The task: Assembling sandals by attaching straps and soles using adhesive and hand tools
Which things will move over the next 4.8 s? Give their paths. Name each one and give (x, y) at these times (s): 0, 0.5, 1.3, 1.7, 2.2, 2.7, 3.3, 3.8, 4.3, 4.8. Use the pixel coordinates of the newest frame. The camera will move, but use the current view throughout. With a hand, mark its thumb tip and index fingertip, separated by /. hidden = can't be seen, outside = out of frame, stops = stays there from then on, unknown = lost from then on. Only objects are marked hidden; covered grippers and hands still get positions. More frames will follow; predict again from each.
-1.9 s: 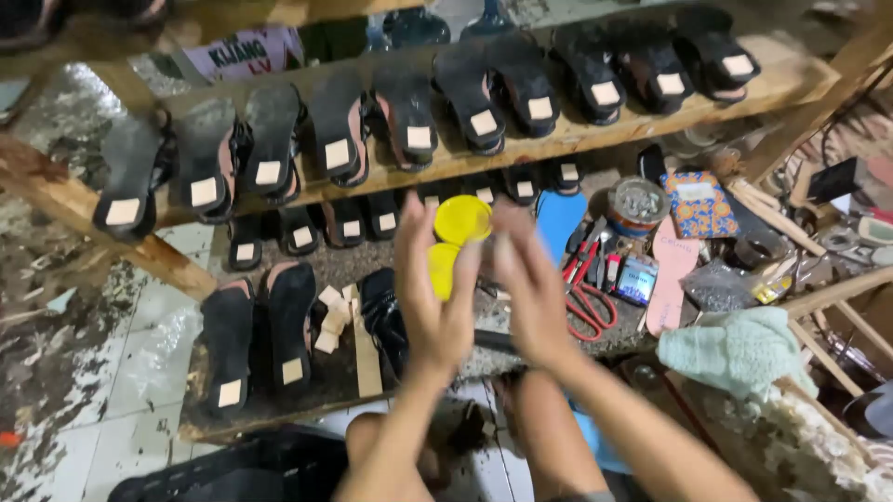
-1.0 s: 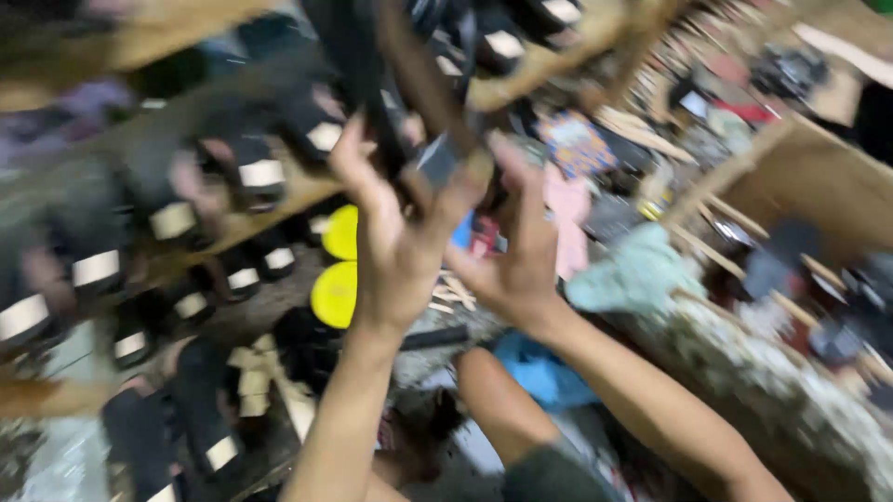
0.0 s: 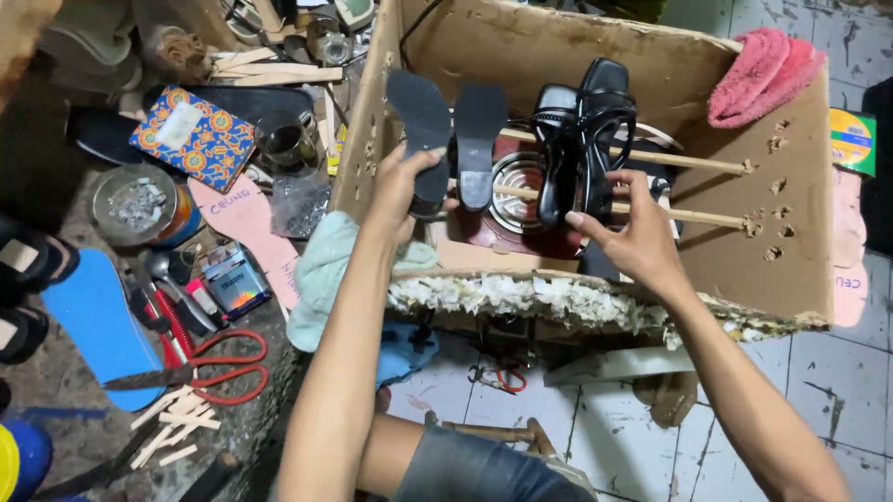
black heeled outsole: (477, 144) (477, 144) (482, 138) (483, 145) (490, 141) (490, 140) (490, 140) (492, 139) (497, 143) (501, 159)
black strappy sandal upper: (603, 137) (641, 158) stops
black strappy sandal upper with pink underside: (555, 151) (539, 146) (563, 153) (561, 164) (562, 180) (556, 180) (564, 162) (575, 126) (572, 130) (566, 136)
left hand: (440, 154)/(433, 145) (450, 196)/(426, 163) (506, 222)/(499, 171) (487, 225)/(492, 178) (486, 214)/(496, 181) (490, 214)/(496, 174) (489, 212)/(488, 177) (492, 212)/(491, 179) (499, 217)/(501, 179) (447, 187)/(432, 171)
right hand: (575, 218)/(610, 176) (522, 217)/(546, 173) (559, 210)/(575, 185) (570, 159)/(556, 122) (560, 158)/(546, 147) (557, 157)/(548, 159) (578, 123)/(573, 109) (577, 138)/(576, 99) (575, 143)/(573, 102) (571, 146)/(568, 107)

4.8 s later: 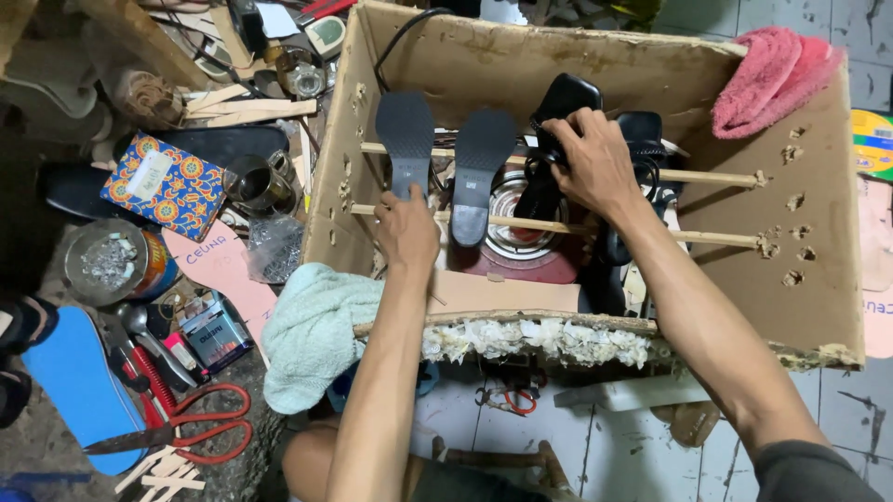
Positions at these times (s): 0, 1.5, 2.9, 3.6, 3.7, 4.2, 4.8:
black heeled outsole: (407, 151) (409, 168) hidden (387, 252) stops
black strappy sandal upper with pink underside: (554, 151) (566, 147) outside outside outside outside outside
left hand: (429, 213)/(412, 197) (432, 238)/(423, 200) outside outside outside outside outside
right hand: (557, 165)/(549, 126) (572, 153)/(570, 116) outside outside outside outside outside

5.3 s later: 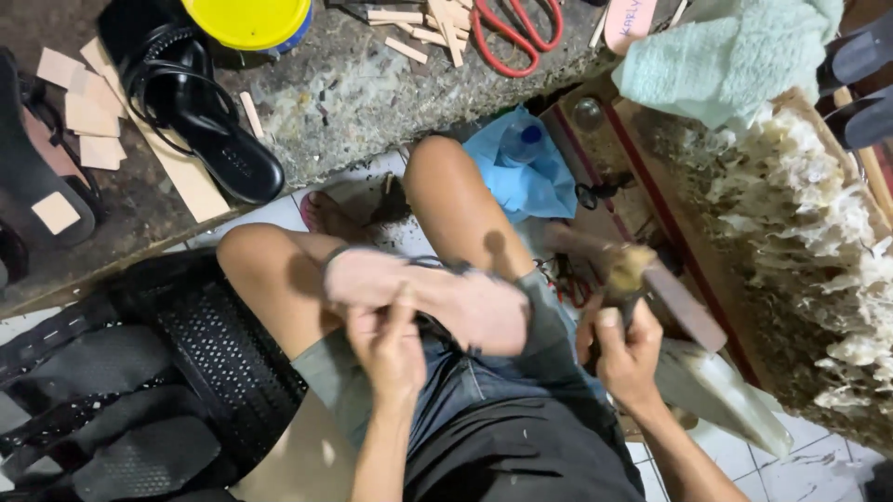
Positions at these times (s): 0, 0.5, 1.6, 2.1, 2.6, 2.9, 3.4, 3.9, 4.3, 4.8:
black strappy sandal upper with pink underside: (427, 300) (425, 292) (420, 305) (416, 307) (403, 302) (408, 294) (395, 295) stops
hammer with black grip: (625, 282) (580, 274) (557, 340) (542, 371) (442, 235) (346, 132) (323, 107) (359, 123) stops
small beige strip: (251, 114) (251, 114) (251, 114) (251, 114) (251, 114) (251, 114) (251, 114) (240, 76) (290, 192) (354, 299)
left hand: (412, 297)/(386, 281) (402, 306)/(383, 296) (394, 317)/(380, 308) (392, 320)/(385, 321) (366, 327)/(356, 310) (350, 317)/(338, 310) (313, 321)/(273, 303) (256, 178)/(238, 173) (263, 225)/(263, 197) (361, 302)/(364, 292)
right hand: (601, 300)/(581, 337) (574, 290)/(566, 320) (544, 364)/(554, 326) (532, 388)/(544, 390) (444, 261)/(447, 231) (359, 156)/(361, 117) (316, 124)/(306, 89) (266, 102)/(254, 99) (307, 206)/(299, 186) (380, 326)/(363, 294)

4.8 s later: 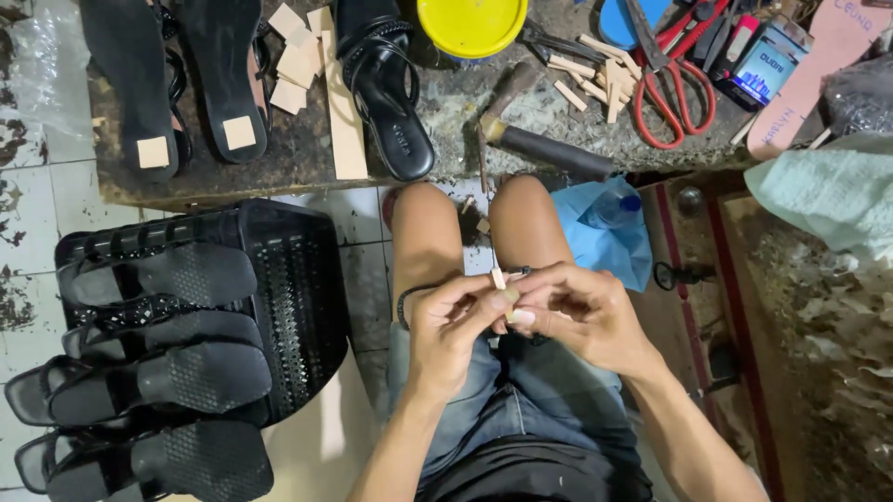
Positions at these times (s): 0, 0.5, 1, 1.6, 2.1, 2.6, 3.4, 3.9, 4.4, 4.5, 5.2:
small beige strip: (501, 289) (548, 361) (546, 358) (545, 352) (542, 349) (564, 349) (509, 383) (463, 308) stops
small beige strip: hidden hidden (539, 383) (536, 372) (534, 366) (525, 349) (494, 401) (457, 345) (458, 334) stops
left hand: (509, 293)/(508, 285) (538, 364)/(546, 351) (536, 377)/(543, 352) (536, 366)/(542, 356) (536, 359)/(542, 348) (507, 348)/(513, 341) (481, 385)/(492, 383) (452, 346)/(450, 350) (459, 338)/(453, 344) (459, 336)/(455, 342) (451, 335)/(449, 339)
right hand: (514, 321)/(512, 287) (560, 360)/(546, 357) (559, 364)/(549, 354) (558, 356)/(553, 351) (549, 357)/(542, 346) (590, 348)/(585, 355) (527, 391)/(527, 381) (479, 307)/(479, 305) (474, 306)/(473, 300) (475, 306)/(472, 300) (477, 299)/(495, 304)

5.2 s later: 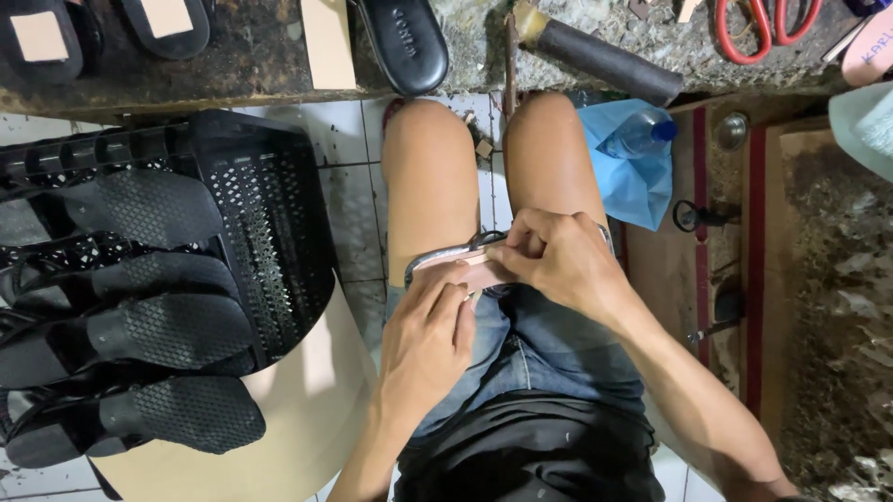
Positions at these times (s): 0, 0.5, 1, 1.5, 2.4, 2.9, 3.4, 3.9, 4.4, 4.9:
small beige strip: (473, 293) (466, 306) (504, 304) (487, 283) (485, 268) (484, 279) stops
left hand: (468, 297)/(465, 301) (443, 292)/(447, 287) (478, 310)/(471, 290) (446, 280)/(420, 254) (471, 270)/(420, 246) (462, 276)/(420, 251) (473, 281)/(421, 250) stops
right hand: (496, 251)/(518, 258) (511, 290)/(505, 271) (523, 320)/(530, 303) (504, 279)/(499, 272) (494, 267)/(490, 245) (515, 279)/(505, 276) (510, 276)/(503, 266) (512, 282)/(520, 271) (505, 292)/(510, 295) (512, 278)/(520, 281)

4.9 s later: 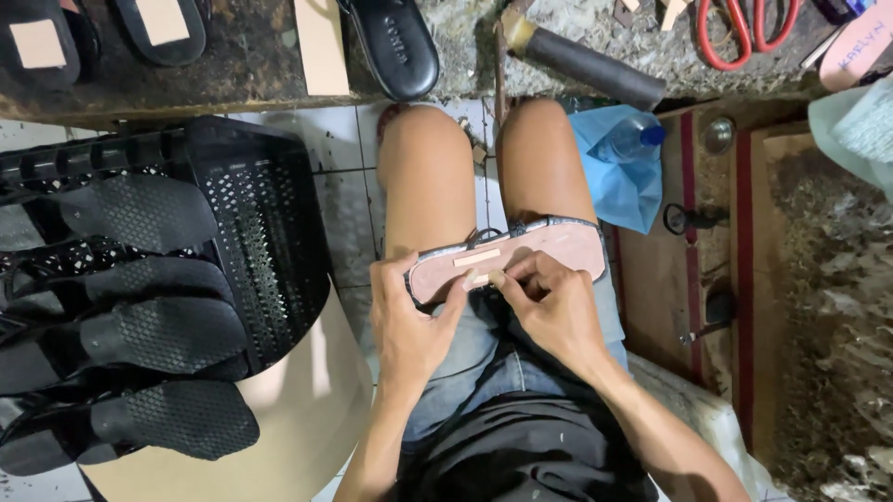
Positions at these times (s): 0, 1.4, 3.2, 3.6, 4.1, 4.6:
black heeled outsole: hidden hidden outside (638, 357) (592, 422) (587, 423)
black strappy sandal upper with pink underside: (505, 262) (514, 285) (681, 361) (539, 372) (550, 350) (555, 370)
small beige strip: (476, 258) (498, 274) (691, 332) (543, 335) hidden hidden
small beige strip: (479, 280) (504, 299) (700, 337) (536, 346) hidden hidden
left hand: (468, 281)/(416, 255) (455, 299)/(426, 262) (729, 298)/(711, 288) (538, 292)/(544, 282) (520, 306)/(547, 276) (532, 337)/(558, 309)
right hand: (501, 279)/(509, 282) (570, 280)/(573, 244) outside (641, 325)/(646, 283) (604, 400)/(621, 337) (602, 401)/(617, 344)

